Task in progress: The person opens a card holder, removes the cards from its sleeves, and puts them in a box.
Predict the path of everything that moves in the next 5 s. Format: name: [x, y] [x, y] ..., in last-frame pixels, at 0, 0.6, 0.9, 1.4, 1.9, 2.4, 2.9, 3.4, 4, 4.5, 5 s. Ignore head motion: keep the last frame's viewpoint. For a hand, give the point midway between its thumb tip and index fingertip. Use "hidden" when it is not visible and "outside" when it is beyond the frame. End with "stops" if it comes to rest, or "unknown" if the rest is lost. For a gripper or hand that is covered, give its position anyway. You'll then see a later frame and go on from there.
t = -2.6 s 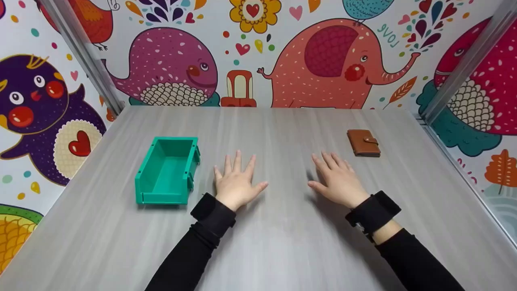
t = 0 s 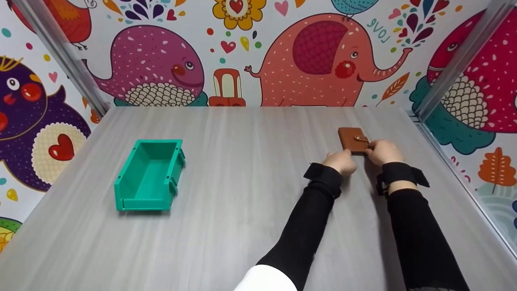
brown leather card holder: [354, 140] [354, 144] [352, 146] [345, 147] [327, 139] [291, 152] [270, 168] [265, 174] [269, 176] [272, 181] [271, 182]
left hand: [350, 163] [351, 160] [348, 159] [336, 156] [313, 150] [278, 165] [257, 182] [253, 189] [258, 191] [258, 195] [259, 198]
right hand: [367, 153] [370, 156] [367, 160] [360, 158] [339, 153] [305, 168] [284, 184] [281, 189] [284, 191] [287, 195] [288, 195]

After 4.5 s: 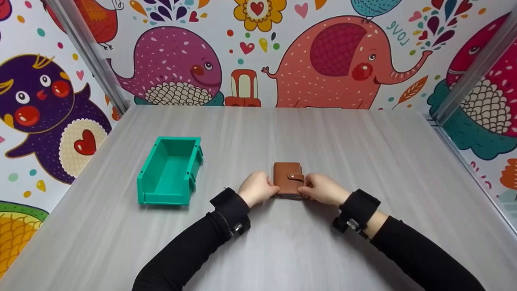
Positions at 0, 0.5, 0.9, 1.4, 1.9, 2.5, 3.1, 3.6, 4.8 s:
right hand: [302, 194] [303, 195] [303, 195] [305, 192] [295, 181] [294, 181] [296, 179] [296, 181] [302, 179]

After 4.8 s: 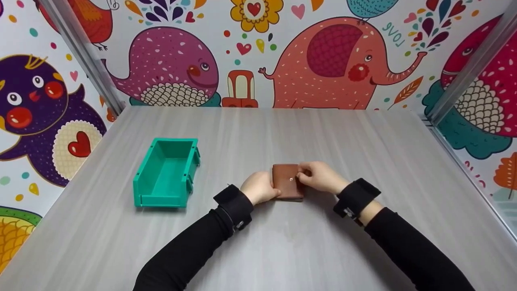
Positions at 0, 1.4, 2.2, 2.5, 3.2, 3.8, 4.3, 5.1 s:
left hand: [274, 195] [274, 196] [274, 196] [274, 195] [292, 191] [302, 195] [299, 191] [279, 186]
right hand: [300, 180] [318, 185] stops

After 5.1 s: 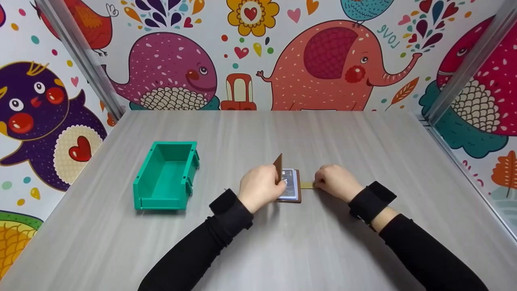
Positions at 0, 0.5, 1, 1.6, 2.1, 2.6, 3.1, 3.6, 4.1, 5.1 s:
brown leather card holder: [285, 184] [280, 185] [275, 184] stops
left hand: [277, 187] [260, 187] [247, 191] [243, 196] [243, 199] stops
right hand: [315, 188] [315, 188] [316, 188] [316, 188] [316, 189] [316, 189] [316, 189] [316, 188] [315, 188] [295, 182]

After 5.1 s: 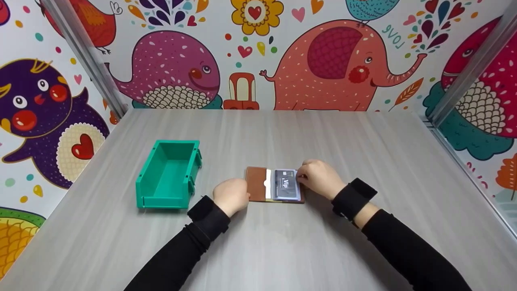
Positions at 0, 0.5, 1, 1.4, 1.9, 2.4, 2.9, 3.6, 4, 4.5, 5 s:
left hand: [246, 200] [246, 199] [246, 200] [246, 198] [256, 185] [271, 186] [273, 188] [274, 187] [274, 186] [273, 185] [269, 185]

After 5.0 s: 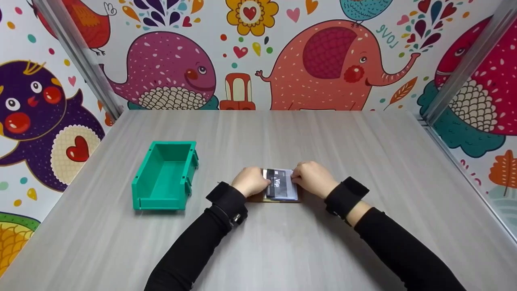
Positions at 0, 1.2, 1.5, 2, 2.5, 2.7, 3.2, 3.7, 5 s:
black VIP card: [276, 184] [268, 181] [267, 180] [265, 178] [258, 170] [248, 166] [220, 156] [197, 153] [171, 162]
left hand: [266, 185] [255, 186] [256, 185] [253, 183] [242, 175] [231, 172] [203, 163] [181, 159] [157, 167]

